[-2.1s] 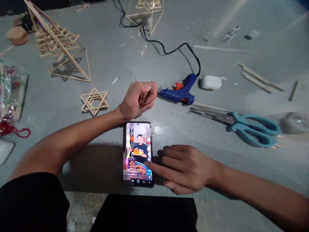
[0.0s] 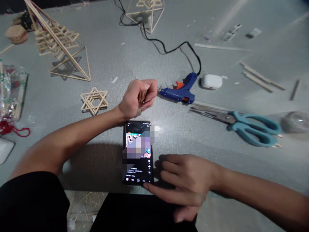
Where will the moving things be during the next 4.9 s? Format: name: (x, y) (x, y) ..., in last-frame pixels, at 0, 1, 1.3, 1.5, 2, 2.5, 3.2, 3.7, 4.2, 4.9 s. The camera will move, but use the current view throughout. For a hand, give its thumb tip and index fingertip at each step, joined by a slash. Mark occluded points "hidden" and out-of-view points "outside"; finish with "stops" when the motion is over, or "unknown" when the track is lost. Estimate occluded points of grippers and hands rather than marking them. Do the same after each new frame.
right hand: (170, 223)/(146, 186) (168, 222)/(146, 185) (169, 224)/(146, 185) (169, 224)/(146, 185) (171, 225)/(146, 185) (169, 224)/(147, 185) (169, 220)/(146, 183) (169, 220)/(146, 183) (172, 218)/(147, 182) (177, 186)/(153, 163)

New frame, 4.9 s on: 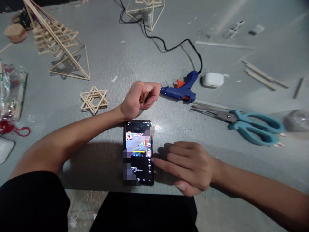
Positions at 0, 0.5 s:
right hand: (177, 186)/(153, 162) (173, 180)/(153, 160)

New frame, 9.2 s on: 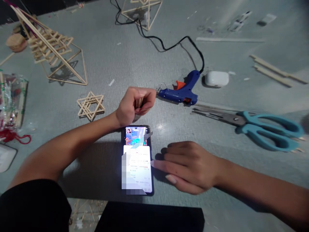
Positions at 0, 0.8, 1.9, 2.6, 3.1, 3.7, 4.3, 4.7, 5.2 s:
left hand: (150, 88)/(140, 110) (148, 89)/(141, 110) (150, 88)/(143, 108) (154, 94)/(137, 110) (153, 96)/(136, 108) (154, 93)/(134, 108) (160, 81)/(137, 104) (152, 65)/(139, 101) (157, 74)/(144, 102)
right hand: (166, 176)/(152, 165) (167, 174)/(153, 165) (167, 174)/(153, 164) (160, 199)/(138, 174) (174, 191)/(154, 171) (173, 178)/(155, 164) (173, 178)/(153, 163) (169, 180)/(149, 164) (173, 196)/(146, 172)

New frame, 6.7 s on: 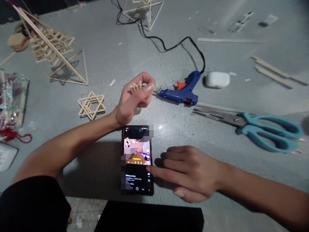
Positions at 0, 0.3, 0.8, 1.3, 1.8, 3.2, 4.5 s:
bundle of short wooden sticks: (137, 90) (136, 95) (137, 97) (138, 96) (141, 95) (139, 92) (138, 97)
left hand: (154, 82)/(149, 94) (160, 89)/(149, 97) (162, 93)/(147, 105) (161, 93)/(150, 104) (159, 91)/(152, 100) (156, 83)/(165, 84) (149, 80)/(156, 97)

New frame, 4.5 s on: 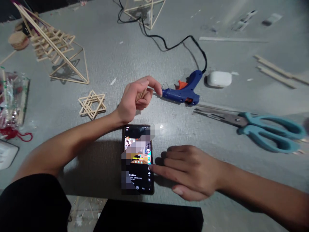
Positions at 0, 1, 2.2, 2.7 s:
left hand: (152, 78)/(159, 96) (151, 80)/(145, 100) (154, 89)/(147, 107) (153, 84)/(147, 107)

